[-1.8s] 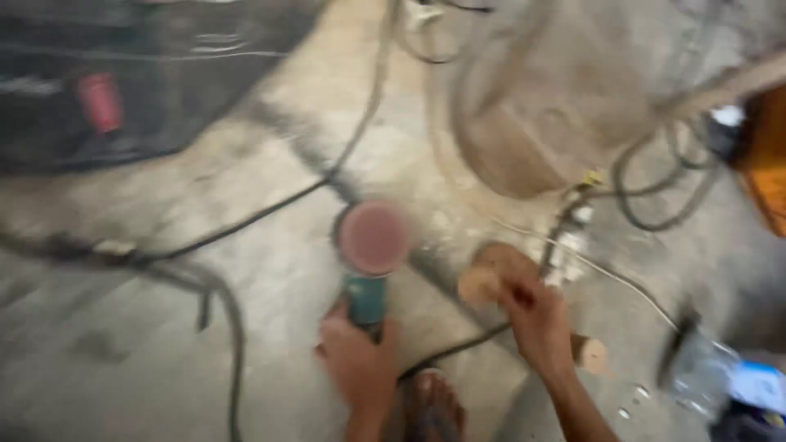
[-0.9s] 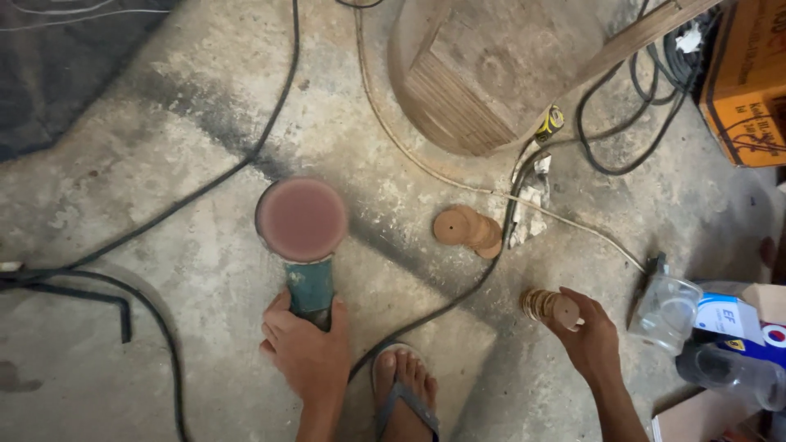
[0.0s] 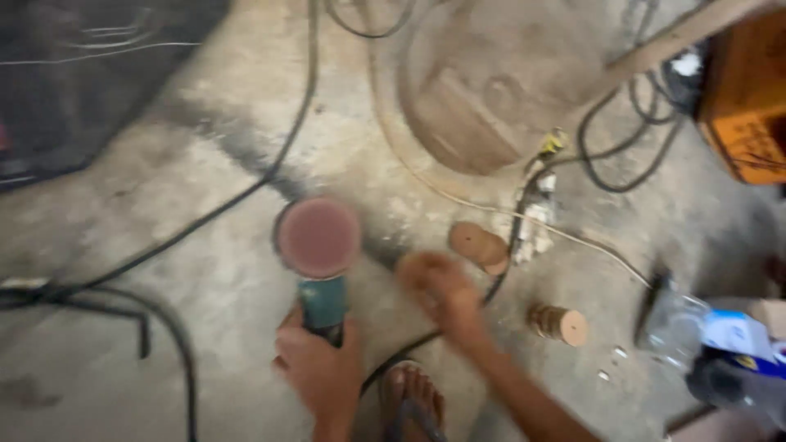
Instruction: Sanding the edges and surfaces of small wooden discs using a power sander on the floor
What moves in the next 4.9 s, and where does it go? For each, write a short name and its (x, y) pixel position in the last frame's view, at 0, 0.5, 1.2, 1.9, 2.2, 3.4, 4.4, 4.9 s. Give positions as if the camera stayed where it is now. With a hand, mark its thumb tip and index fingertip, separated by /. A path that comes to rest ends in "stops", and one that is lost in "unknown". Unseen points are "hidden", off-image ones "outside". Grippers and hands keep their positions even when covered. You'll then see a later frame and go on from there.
small wooden disc: (418, 271) (405, 278) (313, 223) (332, 212) (327, 210) (302, 212) (336, 195) (314, 233)
right hand: (414, 289)/(412, 270) (407, 299)/(406, 281) (307, 258)/(301, 240) (319, 249)/(314, 230) (319, 245)/(314, 227) (293, 250)/(284, 214) (329, 223)/(325, 204) (315, 270)/(303, 246)

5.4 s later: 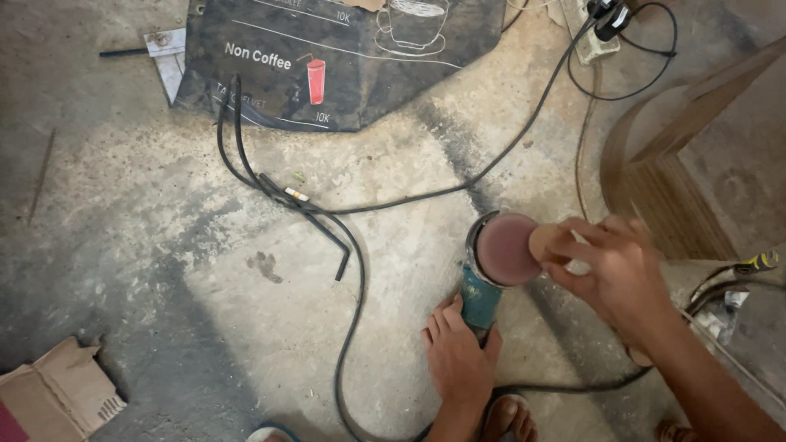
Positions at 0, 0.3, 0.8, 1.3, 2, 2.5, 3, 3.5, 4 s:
small wooden disc: (549, 243) (523, 219) (573, 278) (546, 318) (548, 260) (519, 246) (516, 247) (513, 247) (544, 244)
right hand: (551, 272)/(551, 253) (525, 240)/(525, 228) (585, 308)/(591, 275) (550, 326)/(568, 310) (539, 288)/(553, 270) (515, 268)/(520, 254) (515, 267)/(517, 255) (514, 269)/(519, 258) (543, 265)/(549, 255)

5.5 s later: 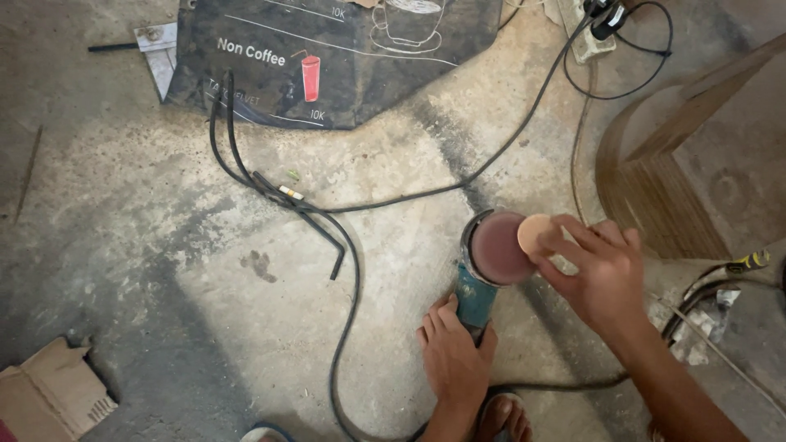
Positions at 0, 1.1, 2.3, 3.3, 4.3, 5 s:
small wooden disc: (538, 235) (531, 257) (564, 277) (544, 230) (545, 234) (535, 238)
right hand: (538, 255)/(548, 240) (538, 287)/(537, 261) (570, 315)/(573, 278) (541, 245)/(559, 219) (537, 241)/(557, 218) (537, 241)/(536, 218)

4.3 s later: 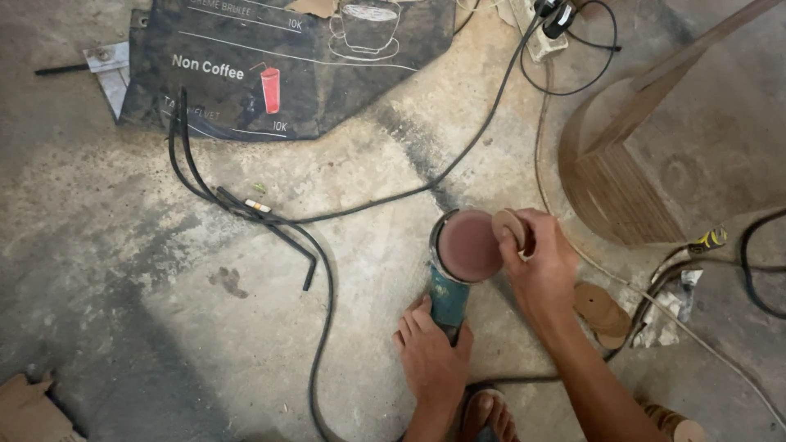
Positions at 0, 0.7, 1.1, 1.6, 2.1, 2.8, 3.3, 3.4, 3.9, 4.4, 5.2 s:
small wooden disc: (510, 230) (500, 234) (503, 233) (517, 228) (503, 236) (504, 232) (499, 233) (500, 233) (499, 232) (623, 320) outside
right hand: (503, 236)/(520, 214) (502, 237)/(500, 214) (497, 227)/(503, 213) (513, 238)/(543, 208) (504, 248)/(501, 217) (503, 231)/(502, 211) (493, 229)/(497, 215) (498, 231)/(497, 215) (491, 228)/(494, 209) (644, 336)/(643, 321) outside/(701, 428)

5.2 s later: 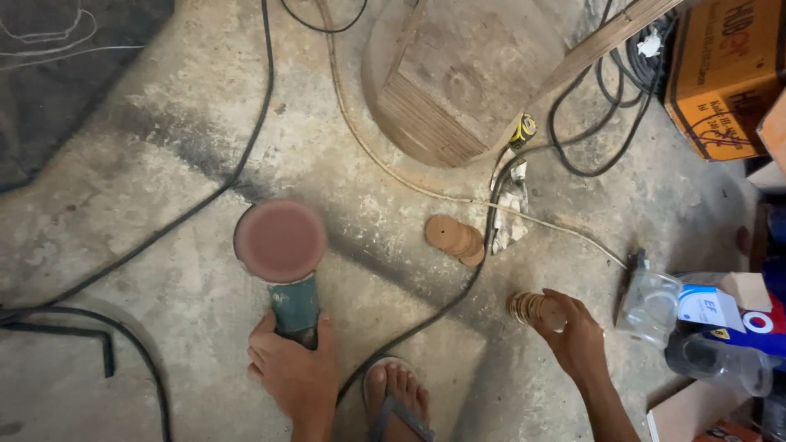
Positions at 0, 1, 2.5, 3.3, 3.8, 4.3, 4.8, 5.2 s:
small wooden disc: (442, 232) (368, 272) (283, 225) (287, 220) (289, 222) (369, 225) (285, 224) (286, 222)
right hand: (534, 324)/(547, 293) (362, 295)/(364, 274) (274, 260)/(265, 243) (279, 258)/(272, 238) (277, 256)/(275, 238) (387, 251)/(360, 200) (282, 263)/(267, 235) (276, 258)/(276, 242)

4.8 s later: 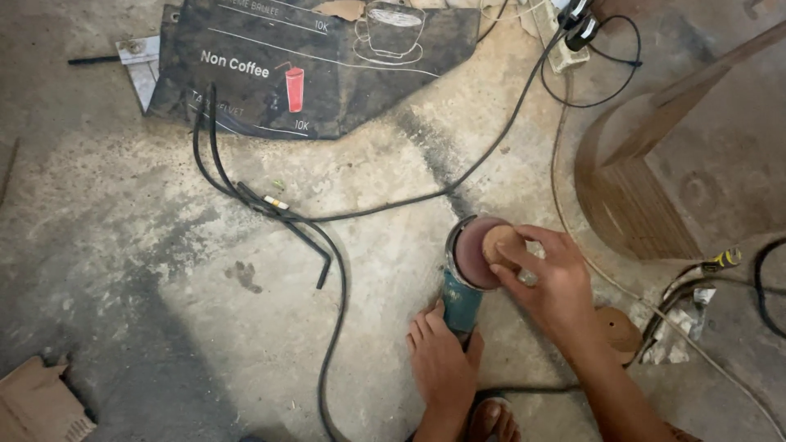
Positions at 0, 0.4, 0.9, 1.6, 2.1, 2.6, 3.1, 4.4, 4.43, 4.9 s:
small wooden disc: (502, 246) (499, 245) (498, 251) (505, 226) (482, 243) (507, 250) (487, 228) (492, 225) (489, 226) (533, 248)
right hand: (500, 272)/(503, 246) (492, 267)/(499, 255) (492, 268)/(501, 253) (503, 252)/(507, 223) (483, 272)/(483, 236) (514, 278)/(507, 260) (489, 257)/(491, 223) (494, 251)/(495, 223) (492, 253)/(493, 225) (533, 271)/(536, 252)

